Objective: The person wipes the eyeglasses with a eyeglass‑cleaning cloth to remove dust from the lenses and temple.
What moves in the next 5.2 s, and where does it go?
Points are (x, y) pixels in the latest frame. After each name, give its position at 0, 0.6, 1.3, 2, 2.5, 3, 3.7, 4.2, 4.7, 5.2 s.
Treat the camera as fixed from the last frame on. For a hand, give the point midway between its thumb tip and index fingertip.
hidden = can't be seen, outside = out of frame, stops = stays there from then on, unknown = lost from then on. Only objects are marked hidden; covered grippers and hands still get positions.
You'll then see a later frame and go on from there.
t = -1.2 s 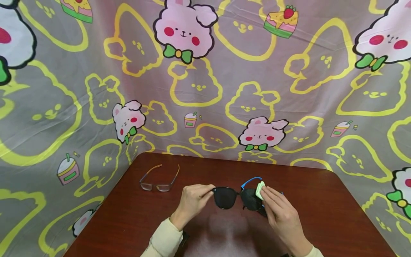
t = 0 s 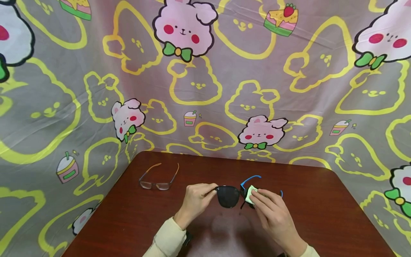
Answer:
light green cleaning cloth: (251, 196) (250, 200) (258, 192) (253, 191) (252, 188) (246, 188) (240, 190) (237, 194) (236, 196) (232, 197)
right hand: (252, 202) (250, 207) (258, 200) (254, 197) (254, 192) (247, 192) (242, 197) (239, 202) (238, 204) (236, 205)

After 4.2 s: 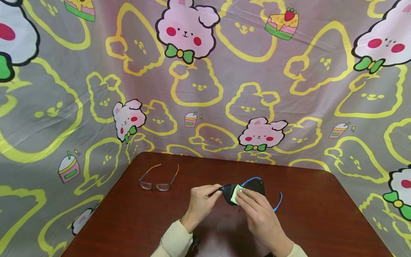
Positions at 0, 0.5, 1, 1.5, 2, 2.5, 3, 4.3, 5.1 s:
black sunglasses: (243, 191) (242, 189) (243, 190) (243, 191) (245, 193) (244, 193) (239, 187) (234, 195) (241, 200)
light green cleaning cloth: (238, 195) (237, 197) (233, 197) (231, 197) (235, 193) (235, 191) (238, 193) (271, 200) (265, 206)
left hand: (223, 190) (222, 187) (223, 189) (224, 192) (226, 194) (226, 194) (221, 191) (212, 192) (218, 196)
right hand: (239, 202) (239, 205) (237, 206) (236, 205) (237, 202) (239, 200) (241, 201) (275, 195) (263, 196)

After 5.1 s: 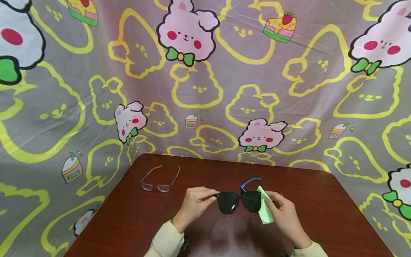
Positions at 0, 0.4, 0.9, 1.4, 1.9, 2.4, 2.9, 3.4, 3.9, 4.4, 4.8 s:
black sunglasses: (241, 200) (241, 201) (239, 199) (238, 198) (235, 198) (235, 199) (232, 200) (235, 202) (234, 199) (235, 200) (235, 203)
light green cleaning cloth: (265, 206) (265, 206) (262, 204) (261, 200) (258, 200) (258, 198) (258, 199) (260, 204) stops
right hand: (263, 196) (263, 195) (264, 195) (265, 197) (262, 198) (261, 200) (257, 198) (260, 203) (259, 201) (260, 202) (262, 200)

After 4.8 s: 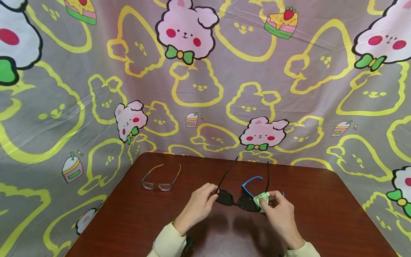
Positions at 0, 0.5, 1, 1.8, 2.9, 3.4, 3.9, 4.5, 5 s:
black sunglasses: (236, 202) (235, 204) (233, 206) (232, 206) (231, 204) (230, 204) (217, 227) (224, 203) (226, 195)
light green cleaning cloth: (261, 201) (262, 201) (264, 198) (267, 197) (274, 196) (276, 194) (281, 193) (274, 196) (272, 195)
left hand: (218, 195) (219, 196) (218, 197) (217, 200) (218, 201) (218, 201) (214, 199) (210, 196) (210, 194)
right hand: (263, 199) (265, 198) (267, 195) (271, 193) (277, 191) (280, 189) (286, 189) (281, 189) (275, 191)

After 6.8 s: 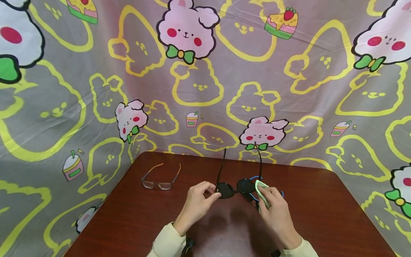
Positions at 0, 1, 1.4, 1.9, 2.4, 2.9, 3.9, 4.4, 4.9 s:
black sunglasses: (235, 189) (239, 190) (241, 190) (241, 190) (240, 191) (241, 190) (244, 193) stops
light green cleaning cloth: (262, 193) (249, 189) (252, 187) (253, 188) (253, 187) (253, 189) (257, 189) (254, 187) (253, 191)
right hand: (259, 193) (250, 197) (249, 196) (251, 198) (252, 198) (252, 198) (254, 195) (252, 195) (252, 198)

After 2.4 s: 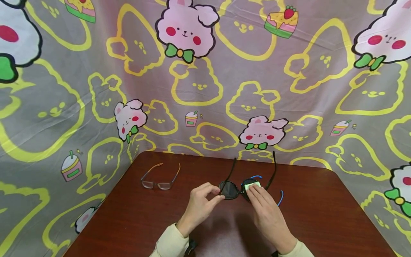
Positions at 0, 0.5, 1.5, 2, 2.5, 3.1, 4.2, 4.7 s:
light green cleaning cloth: (252, 187) (253, 189) (257, 189) (254, 187) (253, 191) (255, 192) (241, 192) (239, 194)
right hand: (252, 198) (252, 197) (254, 195) (252, 195) (251, 198) (254, 197) (243, 202) (240, 204)

